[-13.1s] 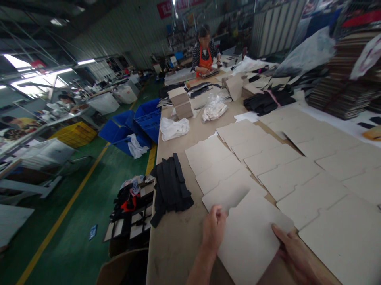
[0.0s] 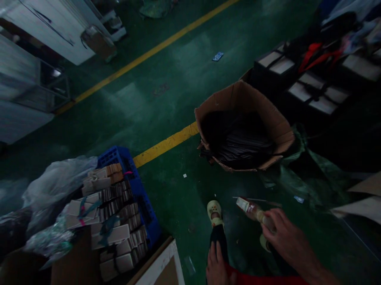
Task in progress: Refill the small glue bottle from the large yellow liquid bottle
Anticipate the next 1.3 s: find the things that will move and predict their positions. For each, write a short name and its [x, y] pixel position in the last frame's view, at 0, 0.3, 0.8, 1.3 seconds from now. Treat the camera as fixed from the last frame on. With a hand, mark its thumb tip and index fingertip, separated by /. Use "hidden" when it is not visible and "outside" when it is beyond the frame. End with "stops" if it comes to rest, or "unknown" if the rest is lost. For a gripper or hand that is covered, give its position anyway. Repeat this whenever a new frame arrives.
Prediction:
large bottle of yellow liquid: [254, 211] outside hidden hidden
pale yellow bottle cap: [269, 223] outside hidden hidden
right hand: [265, 223]/[264, 217] outside unknown

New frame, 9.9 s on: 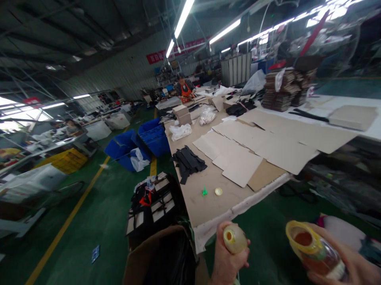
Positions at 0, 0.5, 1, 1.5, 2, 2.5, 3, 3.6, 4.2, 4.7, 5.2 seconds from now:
small yellowish glue bottle: [235, 238] [288, 254] [301, 260] [290, 254] [288, 254] [292, 260] [293, 261] [288, 256] stops
large bottle of yellow liquid: hidden [374, 257] [373, 247] [349, 229] [345, 230] [351, 235] [352, 233] [343, 228] [340, 226] [345, 229] [340, 228]
left hand: [249, 251]/[232, 228] outside/[282, 235] outside/[296, 241] outside/[286, 237] outside/[285, 238] outside/[290, 243] outside/[290, 243] outside/[285, 239] outside/[285, 238] outside/[285, 239] outside/[283, 239]

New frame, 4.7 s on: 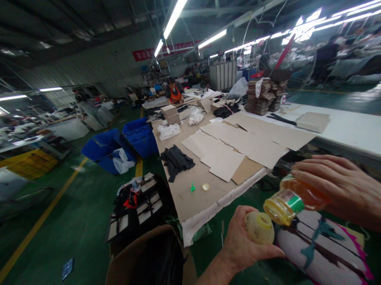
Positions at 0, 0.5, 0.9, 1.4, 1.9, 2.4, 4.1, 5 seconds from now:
right hand: [305, 192]/[289, 181] [303, 190]/[287, 180] [300, 188]/[285, 179] [300, 189]/[286, 179] [300, 188]/[285, 178] [299, 185]/[285, 175] [300, 188]/[285, 180] [300, 190]/[285, 180]

